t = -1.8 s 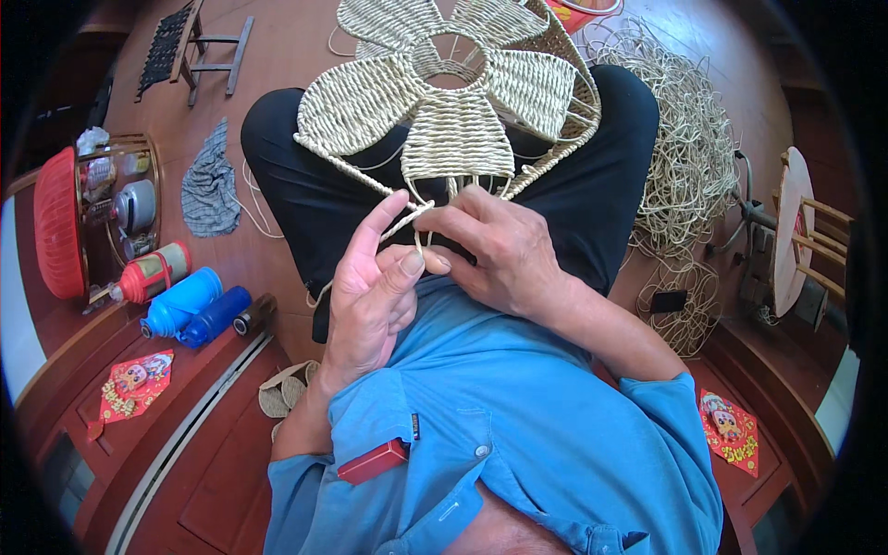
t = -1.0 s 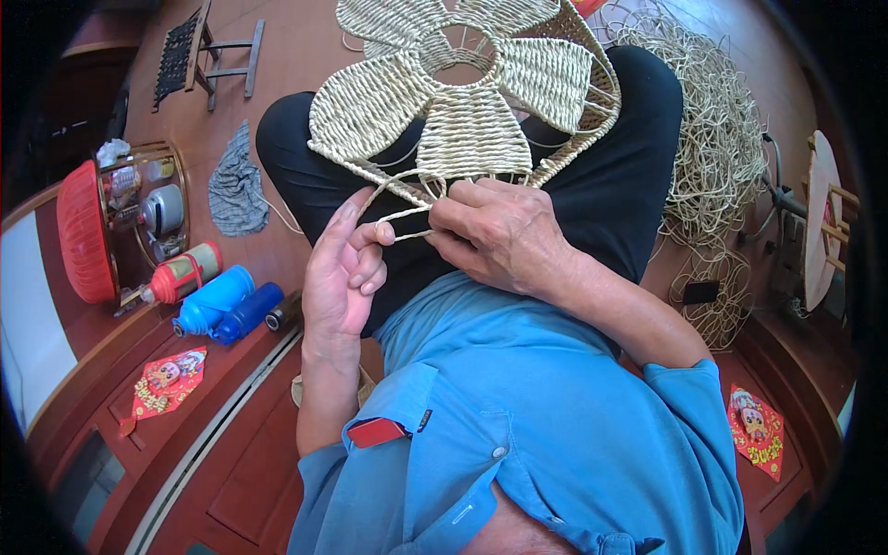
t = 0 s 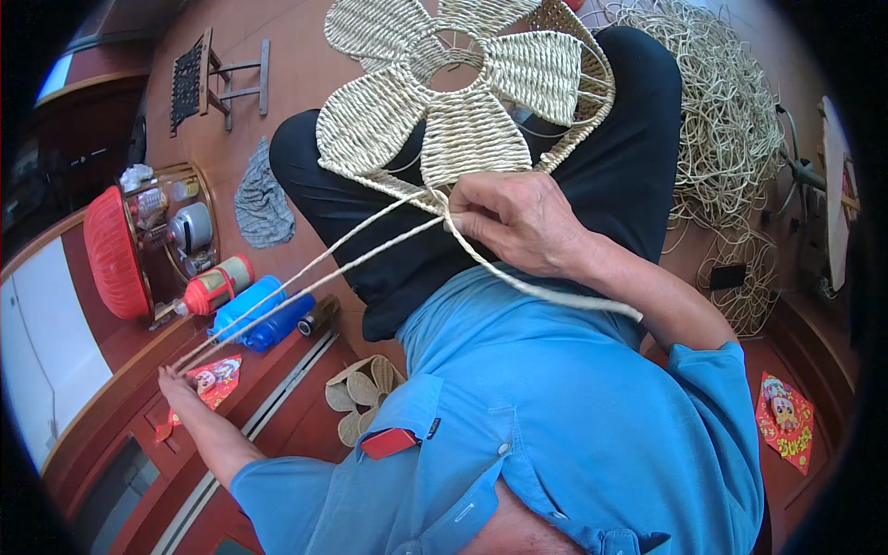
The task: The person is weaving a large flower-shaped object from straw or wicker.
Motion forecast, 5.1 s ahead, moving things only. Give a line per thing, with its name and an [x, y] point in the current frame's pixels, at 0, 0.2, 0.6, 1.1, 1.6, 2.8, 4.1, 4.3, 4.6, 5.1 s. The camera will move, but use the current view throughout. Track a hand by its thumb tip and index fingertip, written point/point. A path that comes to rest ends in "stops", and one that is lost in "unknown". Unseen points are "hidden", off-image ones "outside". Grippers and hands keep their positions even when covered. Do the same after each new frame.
straw weaving cord: [340, 250] [379, 199] [379, 190] [425, 201] [377, 197] [389, 219] [597, 156] [655, 146] [680, 184] [594, 197]
left hand: [159, 357]/[171, 355] [197, 262]/[194, 255] [299, 216]/[300, 211] [392, 240]/[394, 219] [456, 208]/[456, 197] [490, 231]/[491, 207] [506, 209]/[514, 192] [502, 211]/[508, 196] [515, 210]/[517, 200] [514, 197]/[515, 183]
right hand: [456, 223]/[467, 214] [469, 207]/[472, 201] [470, 197]/[476, 195] [485, 171]/[501, 171] [489, 167]/[502, 167] [510, 202]/[485, 160] [665, 149]/[683, 148] [772, 165]/[776, 169] unknown

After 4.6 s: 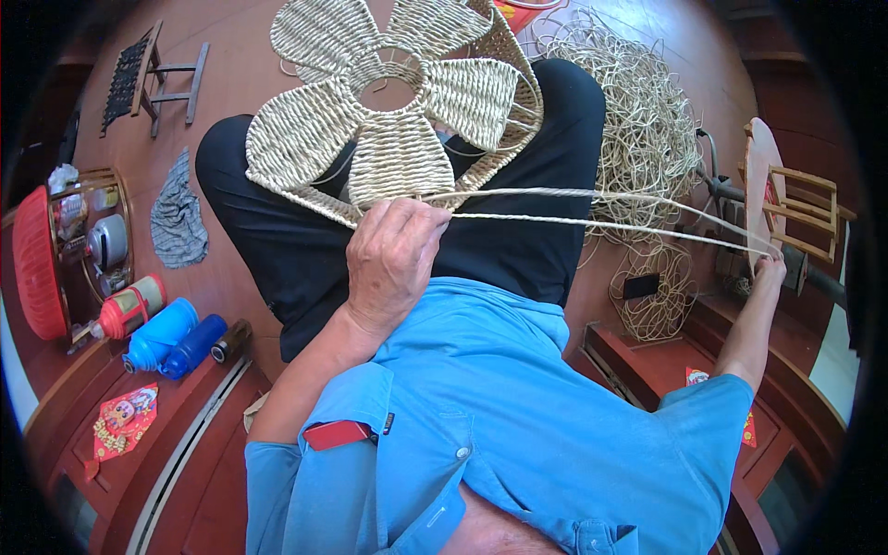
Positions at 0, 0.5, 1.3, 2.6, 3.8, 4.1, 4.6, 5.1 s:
straw weaving cord: [597, 208] [522, 216] [541, 154] [550, 166] [550, 179] [544, 171] [533, 172] [446, 194]
left hand: [442, 226]/[446, 216] [443, 214]/[445, 200] [442, 221]/[459, 205] [443, 233]/[463, 203] [437, 210]/[425, 207] [435, 219]/[412, 223] [400, 231]/[383, 233] [358, 233]/[353, 217]
right hand: [780, 256]/[780, 251] [720, 219]/[711, 223] [478, 162]/[481, 156] [482, 201]/[469, 142] [473, 211]/[451, 151] [466, 208]/[452, 146] [461, 217]/[462, 150] [438, 238]/[429, 219]

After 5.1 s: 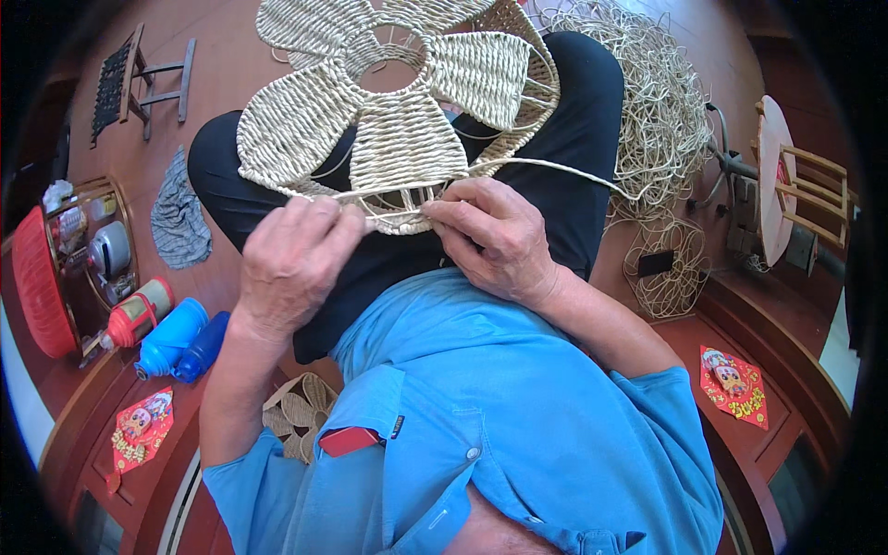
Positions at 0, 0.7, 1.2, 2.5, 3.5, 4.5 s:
straw weaving cord: [451, 182] [516, 162] [498, 160] [342, 221] [328, 215] [339, 201]
left hand: [361, 230]/[354, 215] [445, 129]/[453, 105] [393, 210]/[374, 148] [200, 267]/[212, 262] [243, 246]/[245, 242] [314, 194]/[306, 197]
right hand: [446, 228]/[434, 210] [429, 237]/[424, 209] [438, 236]/[423, 201] [426, 238]/[416, 208] [402, 232]/[405, 223] [390, 216]/[404, 219]

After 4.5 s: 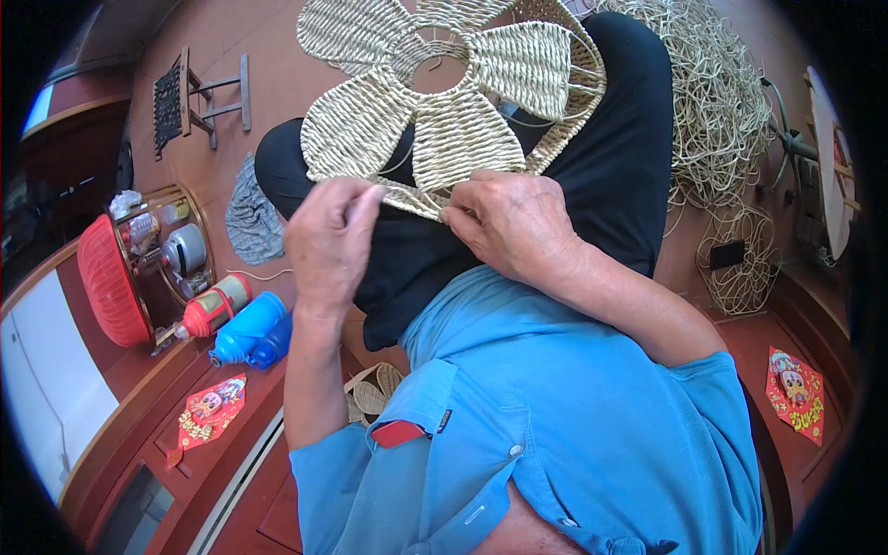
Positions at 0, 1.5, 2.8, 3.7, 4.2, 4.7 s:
straw weaving cord: [402, 198] [407, 227] [410, 221] [422, 240] [376, 201] [431, 205]
left hand: [378, 193]/[371, 196] [395, 261]/[402, 272] [387, 243]/[379, 237] [401, 260]/[397, 245] [374, 198]/[377, 198] [424, 206]/[432, 215]
right hand: [453, 211]/[467, 213] [479, 208]/[468, 198] [456, 214]/[468, 215] [459, 215]/[472, 217] [451, 213]/[463, 210] [460, 207]/[461, 203]

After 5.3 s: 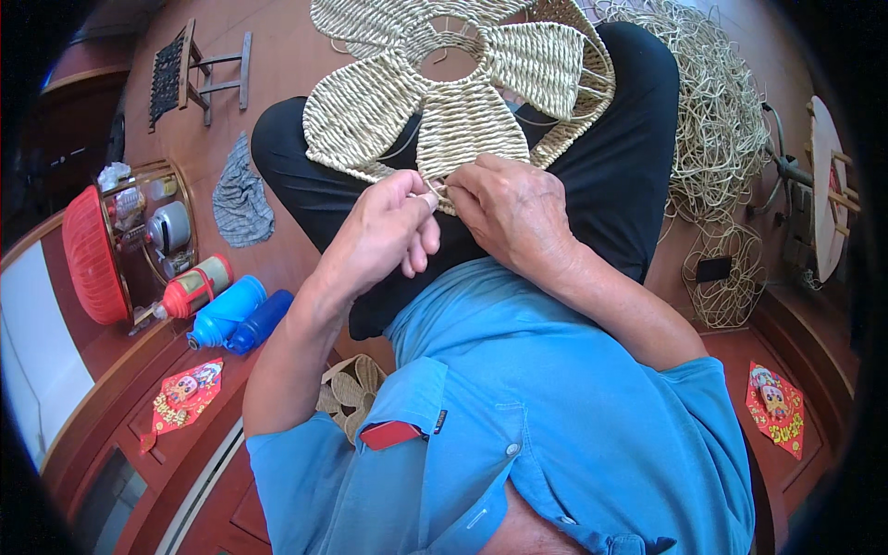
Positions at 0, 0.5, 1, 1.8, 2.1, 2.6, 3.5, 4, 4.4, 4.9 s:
straw weaving cord: [433, 196] [457, 204] [504, 159] [484, 151] [465, 171] [467, 171] [602, 152] [665, 167] [663, 183] [574, 171]
left hand: [425, 196]/[435, 207] [431, 213]/[436, 199] [466, 197]/[469, 186] [487, 208]/[483, 185] [498, 213]/[487, 184] [480, 215]/[478, 177] [420, 196]/[411, 177] [502, 193]/[501, 181] stops
right hand: [460, 193]/[465, 193] [485, 213]/[488, 203] [547, 149]/[551, 170] [521, 179]/[534, 173] [509, 173]/[515, 156] [507, 178]/[527, 156] [753, 151]/[760, 156] [806, 178]/[808, 186] [802, 208]/[804, 215] [635, 162]/[637, 142]

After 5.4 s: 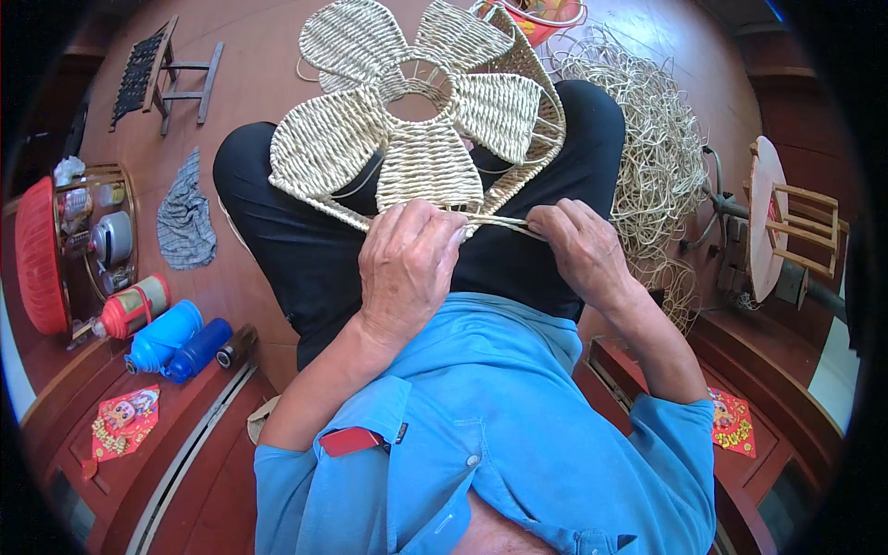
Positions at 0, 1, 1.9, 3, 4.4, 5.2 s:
straw weaving cord: [499, 222] [522, 191] [567, 159] [564, 175] [456, 207] [526, 191]
left hand: [456, 235]/[459, 223] [472, 215]/[453, 221] [470, 215]/[454, 218] [459, 223]/[453, 220] [357, 249]/[355, 239] [429, 177]/[433, 150]
right hand: [548, 229]/[543, 220] [536, 190]/[541, 184] [492, 211]/[483, 170] [491, 216]/[464, 162] [462, 246]/[453, 228] [440, 254]/[440, 227]

